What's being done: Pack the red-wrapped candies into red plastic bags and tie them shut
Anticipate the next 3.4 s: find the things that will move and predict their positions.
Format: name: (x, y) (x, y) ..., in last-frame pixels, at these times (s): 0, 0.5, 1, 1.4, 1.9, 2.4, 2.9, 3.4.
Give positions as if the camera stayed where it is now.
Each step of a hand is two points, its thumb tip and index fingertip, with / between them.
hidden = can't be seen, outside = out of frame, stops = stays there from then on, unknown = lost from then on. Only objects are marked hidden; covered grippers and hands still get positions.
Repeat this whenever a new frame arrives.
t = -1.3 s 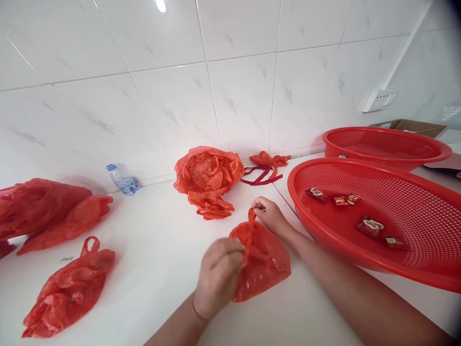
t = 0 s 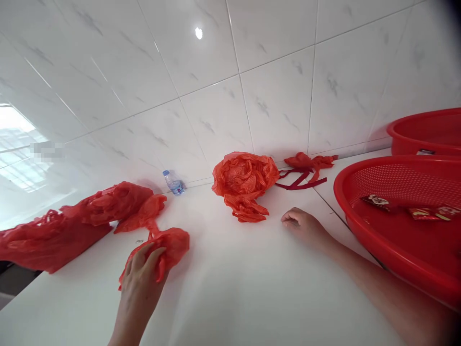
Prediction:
red plastic bag of candies: (166, 250) (158, 259) stops
red plastic bag: hidden hidden (252, 219) (260, 214) (261, 219) (260, 219) (271, 232) (248, 226)
red plastic bag: hidden hidden (231, 211) (214, 207) (210, 213) stops
left hand: (165, 265)/(164, 250) (228, 241)/(234, 228) (240, 222)/(238, 211) (229, 216)/(218, 202) (244, 225)/(247, 214) (239, 225)/(242, 227) (264, 241)/(264, 232) (218, 216)/(219, 219)
right hand: (287, 223)/(284, 224) (259, 237)/(248, 215) (268, 231)/(268, 238) (290, 234)/(283, 239) (290, 242)/(285, 245) (293, 233)/(281, 225) (286, 244)/(279, 250) (283, 242)/(288, 248)

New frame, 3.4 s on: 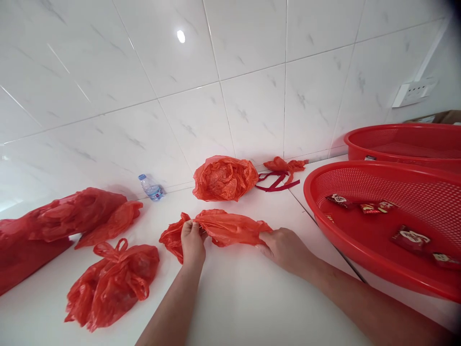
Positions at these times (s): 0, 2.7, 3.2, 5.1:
red plastic bag: (229, 229) (265, 252) (263, 258) (257, 248)
left hand: (199, 221)/(200, 224) (274, 287)/(284, 304) (263, 265)/(255, 234) (219, 245)/(209, 233)
right hand: (262, 243)/(266, 247) (262, 244)/(253, 228) (264, 255)/(256, 227) unknown

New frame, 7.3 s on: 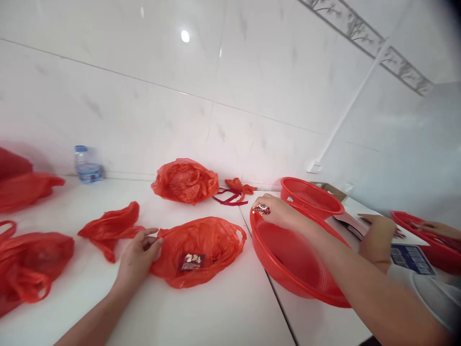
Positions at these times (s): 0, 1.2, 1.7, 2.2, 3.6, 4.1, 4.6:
red plastic bag: (198, 250) (195, 253) (193, 255) (195, 254) (182, 266) (200, 270) (193, 247)
bunch of red-wrapped candies: (262, 209) (193, 252) (193, 252) (193, 252) hidden hidden hidden
left hand: (164, 238)/(159, 233) (160, 243)/(160, 236) (159, 245)/(160, 237) (158, 245)/(159, 236) (141, 170)/(135, 144) (107, 264)/(116, 220) (180, 231)/(184, 231)

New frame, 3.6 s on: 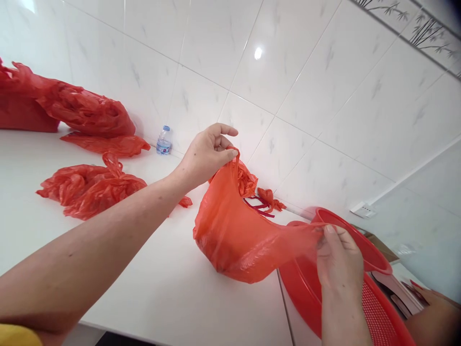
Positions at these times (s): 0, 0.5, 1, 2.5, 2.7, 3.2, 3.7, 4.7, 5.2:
red plastic bag: (234, 235) (230, 250) (232, 227) (232, 238) (233, 237) (240, 246) (240, 249) (236, 250) (239, 252)
left hand: (235, 154)/(238, 135) (189, 209)/(192, 183) (229, 211)/(229, 213) (224, 213)/(226, 215) (224, 214)/(226, 214) (236, 226)/(236, 224) (231, 227)/(235, 224) (231, 221)/(224, 228) (235, 235)/(233, 240)
right hand: (329, 225)/(325, 227) (272, 278)/(284, 249) (253, 218)/(251, 211) (254, 221)/(256, 223) (257, 218)/(251, 233) (244, 223)/(237, 225) (246, 218)/(240, 223) (237, 230)/(239, 224) (243, 228)/(241, 223)

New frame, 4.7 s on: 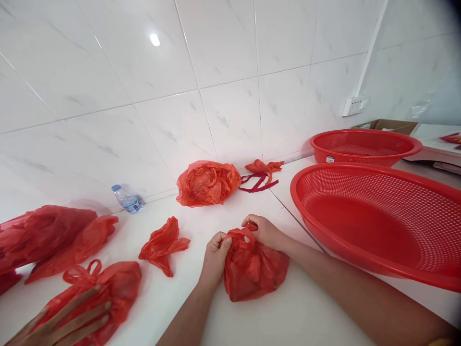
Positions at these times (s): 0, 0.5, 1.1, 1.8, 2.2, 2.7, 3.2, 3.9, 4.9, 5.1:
red plastic bag: (254, 266) (259, 264) (254, 257) (252, 238) (260, 248) (203, 252) (155, 271) (76, 301) stops
red plastic bag: (164, 244) (164, 244) (164, 244) (164, 244) (164, 244) (164, 244) (164, 244) (225, 224) (221, 220) (218, 222)
left hand: (231, 238)/(231, 247) (245, 248)/(247, 253) (228, 238)/(230, 245) (220, 240)/(221, 252) (250, 261)/(231, 225) (186, 262)/(185, 255) unknown
right hand: (246, 237)/(244, 230) (250, 229)/(246, 225) (256, 216)/(251, 212) (270, 206)/(265, 202) (253, 224)/(249, 221) (248, 234)/(244, 231) (250, 235)/(244, 232) (238, 238)/(227, 228) (243, 227)/(246, 228) (242, 222)/(243, 228)

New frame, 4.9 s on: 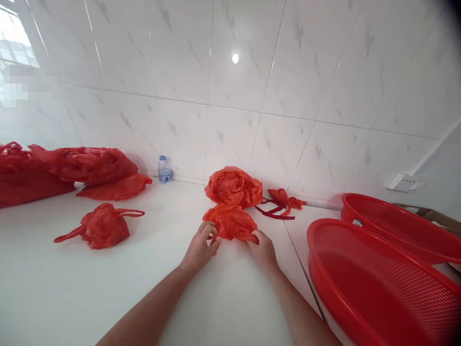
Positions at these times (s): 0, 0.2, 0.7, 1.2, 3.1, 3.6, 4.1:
red plastic bag: (231, 223) (227, 224) (236, 222) (235, 222) hidden (227, 244) (232, 257)
left hand: (214, 239)/(215, 238) (204, 237)/(207, 235) (192, 227)/(197, 221) (203, 223)/(200, 219) unknown
right hand: (250, 239)/(251, 242) (251, 234)/(249, 240) (271, 227)/(271, 230) (272, 227)/(267, 231) unknown

